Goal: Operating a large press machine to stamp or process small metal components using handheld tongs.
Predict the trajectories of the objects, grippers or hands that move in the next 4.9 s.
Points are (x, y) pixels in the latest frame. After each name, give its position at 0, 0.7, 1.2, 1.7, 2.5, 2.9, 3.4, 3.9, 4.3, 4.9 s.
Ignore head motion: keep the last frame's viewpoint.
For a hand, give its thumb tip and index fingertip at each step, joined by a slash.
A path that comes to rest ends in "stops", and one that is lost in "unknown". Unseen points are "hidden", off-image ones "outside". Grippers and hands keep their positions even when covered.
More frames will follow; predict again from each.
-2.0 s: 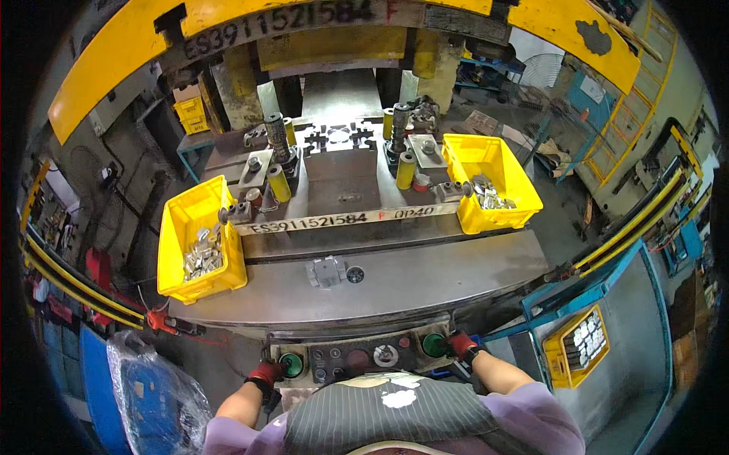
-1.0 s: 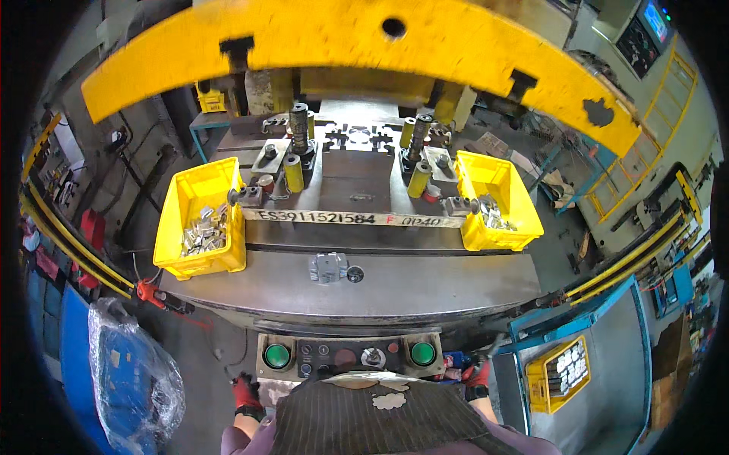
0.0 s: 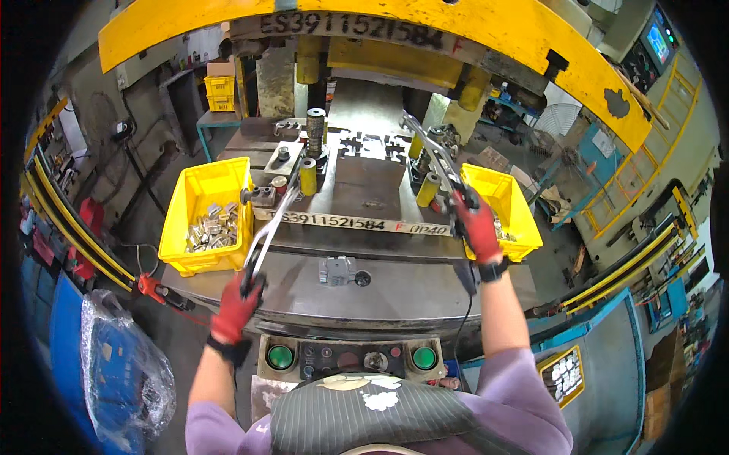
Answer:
metal tongs with black handles: (264, 237) (360, 124) (283, 228) (190, 263) (263, 284) (270, 295) (276, 302) (231, 295) (214, 353) hidden
metal tongs with black handles: (439, 162) (529, 313) (512, 257) (510, 262) (394, 251) (406, 158) (389, 165) (419, 158) (496, 336) hidden
small stamped metal part: (408, 118) (529, 266) (505, 227) hidden hidden hidden hidden hidden hidden hidden
small stamped metal part: (363, 143) (375, 121) (307, 197) (196, 236) hidden hidden hidden hidden hidden hidden
flat metal blank: (337, 271) (337, 271) (337, 271) (337, 271) (361, 205) (378, 140) (373, 145) (379, 144) stops
left hand: (262, 284)/(256, 279) (340, 145)/(336, 132) (264, 273)/(260, 265) (199, 289)/(187, 281) (271, 327)/(261, 318) (272, 335)/(265, 329) (279, 343)/(270, 339) (251, 341)/(239, 334) (234, 359)/(239, 359) (281, 361)/(274, 364)
right hand: (456, 202)/(457, 187) (511, 346)/(523, 336) (500, 282)/(510, 275) (497, 288)/(504, 283) (410, 301)/(414, 276) (412, 188)/(418, 177) (393, 191)/(395, 192) (416, 183)/(407, 186) (469, 352)/(468, 349) (425, 358)/(429, 363)

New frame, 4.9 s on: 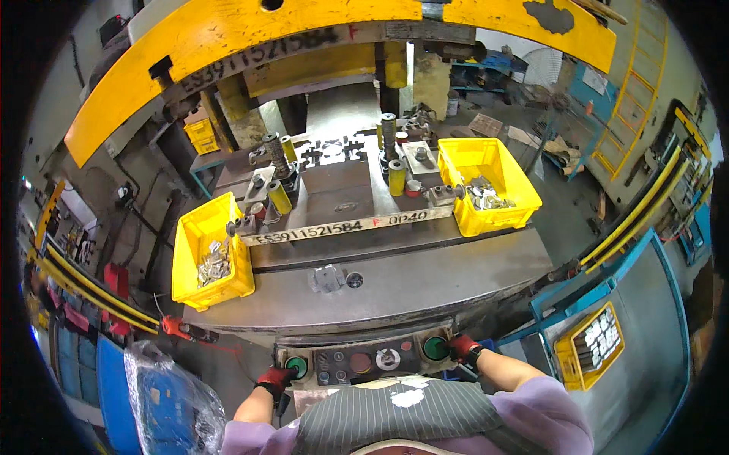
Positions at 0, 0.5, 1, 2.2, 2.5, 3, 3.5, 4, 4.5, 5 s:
metal tongs with black handles: hidden hidden (257, 375) (242, 315) (233, 330) (280, 165) (298, 132) (251, 273) (197, 290) (253, 273)
metal tongs with black handles: hidden hidden hidden (363, 136) (352, 124) (450, 242) (514, 271) (509, 223) (516, 226) (359, 292)
small stamped metal part: hidden hidden hidden (328, 151) (312, 122) (409, 202) (491, 229) (499, 196) hidden hidden
small stamped metal part: hidden hidden hidden (315, 153) (315, 153) (315, 153) (323, 117) (272, 234) (197, 267) hidden
left hand: (298, 372)/(295, 376) (292, 377)/(288, 375) (275, 381)/(278, 384) (258, 354)/(251, 347) (250, 363)/(244, 360) (269, 189)/(265, 184) (292, 156)/(286, 148) (252, 310)/(253, 306) (208, 314)/(199, 312) (273, 307)/(268, 305)
right hand: (442, 346)/(449, 351) (445, 347)/(446, 352) (478, 359)/(473, 354) (391, 163)/(393, 150) (381, 149)/(382, 131) (464, 292)/(469, 280) (513, 317)/(523, 303) (505, 253)/(515, 244) (512, 253)/(517, 249) (386, 327)/(386, 302)

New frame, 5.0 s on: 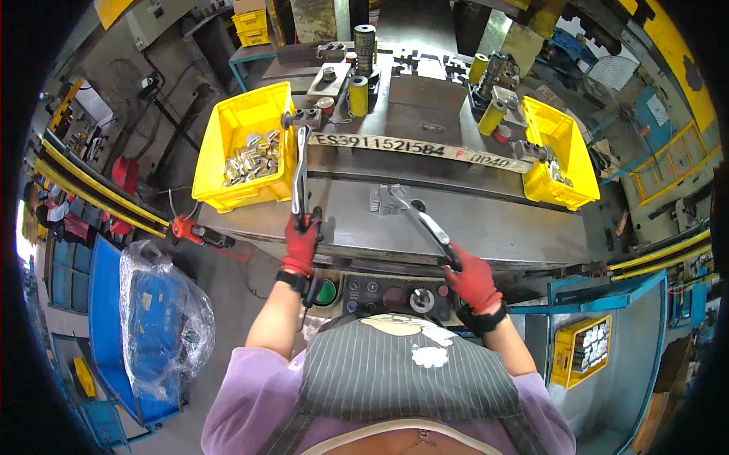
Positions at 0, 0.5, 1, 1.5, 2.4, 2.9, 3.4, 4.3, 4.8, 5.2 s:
metal tongs with black handles: (301, 176) (323, 185) (330, 190) (330, 185) hidden hidden hidden (220, 234) (396, 54) (411, 35)
metal tongs with black handles: (427, 224) (471, 96) (452, 89) (473, 86) hidden hidden hidden (474, 60) (539, 174) (574, 229)
flat metal blank: (387, 199) (430, 61) (430, 66) (430, 65) (430, 65) (430, 65) (430, 65) hidden hidden hidden
small stamped metal part: hidden hidden hidden hidden hidden hidden hidden (443, 56) (522, 109) (565, 176)
small stamped metal part: hidden hidden hidden hidden hidden hidden hidden (424, 62) (424, 62) (449, 38)
left hand: (316, 219)/(310, 217) (335, 227)/(325, 215) (339, 230)/(327, 216) (336, 229)/(327, 217) (315, 294)/(311, 298) (313, 295)/(307, 298) (300, 302)/(298, 301) (239, 266)/(236, 253) (384, 77)/(373, 70) (403, 59)/(394, 56)
right hand: (447, 269)/(454, 242) (484, 142)/(492, 118) (462, 101)/(457, 115) (475, 106)/(467, 114) (473, 310)/(473, 311) (471, 312)/(471, 311) (483, 313)/(481, 311) (494, 89)/(497, 72) (535, 228)/(539, 214) (562, 273)/(573, 263)

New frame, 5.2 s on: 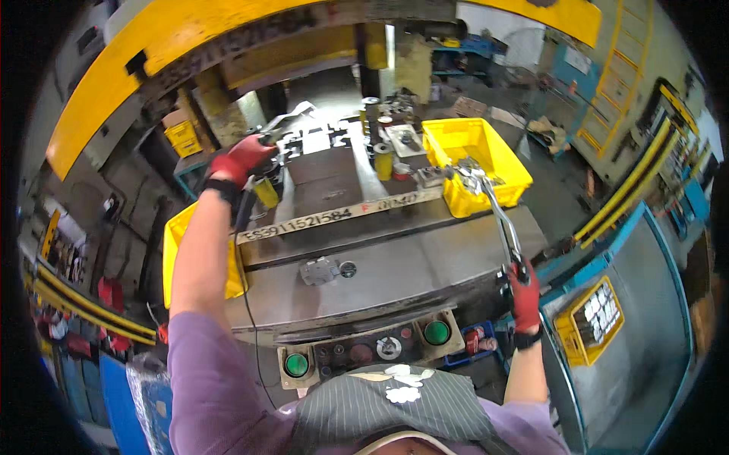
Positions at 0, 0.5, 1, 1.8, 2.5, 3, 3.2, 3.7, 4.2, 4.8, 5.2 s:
metal tongs with black handles: (279, 123) (229, 256) (187, 306) (266, 274) (272, 273) (273, 275) (277, 270) (274, 274) (271, 273) hidden hidden
metal tongs with black handles: (503, 224) (497, 197) (500, 196) (350, 257) (327, 151) (325, 154) (331, 149) (324, 159) (325, 144) hidden hidden
small stamped metal part: (472, 180) (484, 172) hidden hidden hidden hidden hidden hidden hidden hidden hidden
small stamped metal part: (308, 111) (249, 211) (183, 280) hidden hidden hidden hidden hidden hidden hidden hidden
flat metal blank: (320, 271) (320, 271) (320, 271) (315, 226) (309, 142) (310, 142) (317, 138) (306, 143) (312, 138) stops
left hand: (278, 148)/(274, 147) (233, 295)/(231, 295) (202, 330)/(196, 331) (287, 303)/(280, 302) (291, 306)/(283, 306) (292, 306)/(284, 307) (294, 306)/(286, 307) (292, 309)/(284, 305) (291, 309)/(281, 305) (286, 380)/(285, 377) (297, 371)/(293, 372)
right hand: (509, 272)/(518, 256) (495, 225)/(502, 217) (499, 222)/(499, 223) (378, 298)/(377, 272) (342, 171)/(350, 159) (339, 177)/(334, 178) (340, 169)/(336, 166) (341, 164)/(339, 177) (346, 161)/(337, 168) (459, 336)/(459, 337) (457, 341)/(455, 334)

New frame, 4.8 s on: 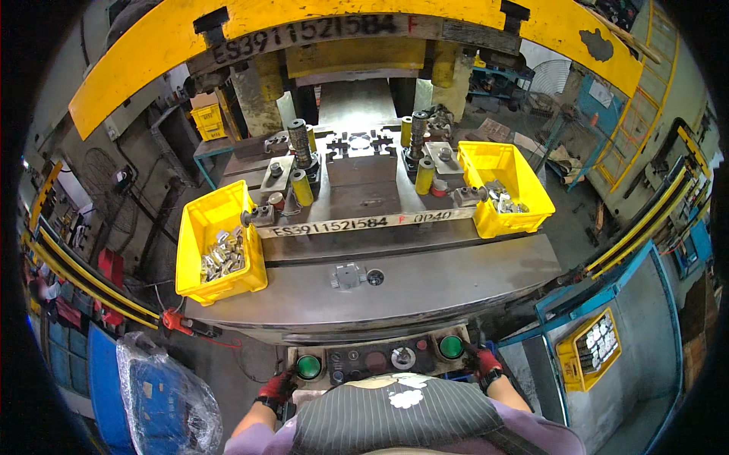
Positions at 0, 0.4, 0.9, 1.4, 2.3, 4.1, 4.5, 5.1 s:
metal tongs with black handles: hidden hidden hidden hidden (272, 291) (201, 282) (275, 263) (293, 265)
metal tongs with black handles: hidden hidden hidden (519, 330) (395, 128) (527, 229) (392, 288) (393, 166)
small stamped metal part: hidden hidden hidden hidden (358, 115) (520, 204) hidden hidden
small stamped metal part: hidden hidden hidden hidden (345, 147) (210, 256) hidden hidden
flat metal blank: (347, 275) (347, 275) (347, 275) (347, 275) (347, 275) (347, 275) (347, 275) (362, 140)
left hand: (294, 378)/(293, 375) (308, 371)/(303, 371) (306, 368)/(304, 368) (282, 384)/(282, 381) (277, 334)/(274, 333) (212, 311)/(204, 310) (290, 299)/(284, 296) (309, 302)/(300, 300)
right hand: (469, 353)/(468, 354) (465, 358)/(464, 351) (461, 348)/(462, 349) (501, 339)/(498, 341) (419, 158)/(421, 141) (518, 255)/(517, 256) (422, 326)/(421, 303) (411, 202)/(414, 185)

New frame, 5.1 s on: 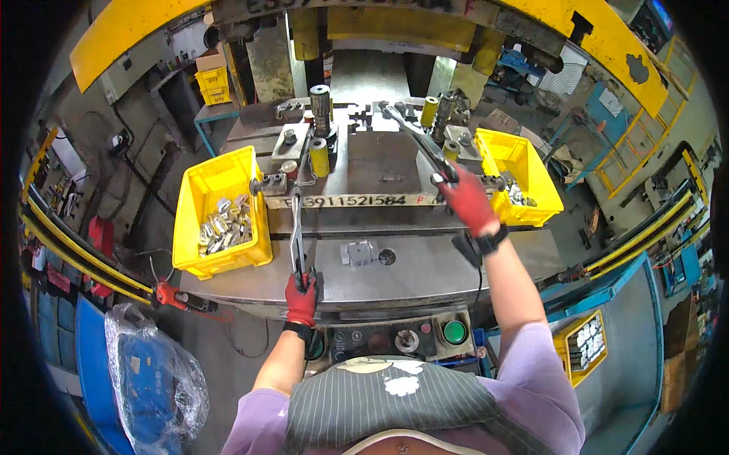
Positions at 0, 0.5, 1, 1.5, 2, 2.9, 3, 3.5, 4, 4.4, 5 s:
metal tongs with black handles: (297, 239) (299, 242) (301, 242) (302, 243) (281, 254) hidden hidden hidden hidden (197, 317) (265, 245)
metal tongs with black handles: (421, 143) (408, 136) (406, 138) (399, 144) (447, 133) hidden hidden hidden (507, 326) (484, 164) (449, 120)
left hand: (312, 279)/(303, 276) (314, 280)/(305, 277) (315, 280)/(306, 278) (316, 281)/(306, 275) (306, 290)/(295, 279) (362, 307)/(361, 304) (354, 308)/(354, 306) (316, 326)/(316, 326) (255, 368)/(260, 366) (221, 333)/(227, 330) (276, 291)/(271, 284)
right hand: (437, 182)/(441, 165) (416, 162)/(422, 154) (413, 161)/(416, 156) (409, 142)/(406, 159) (451, 179)/(442, 175) (449, 335)/(454, 339) (450, 330)/(453, 337) (442, 336)/(445, 335) (496, 331)/(490, 333) (490, 202)/(502, 179) (468, 159)/(468, 147)

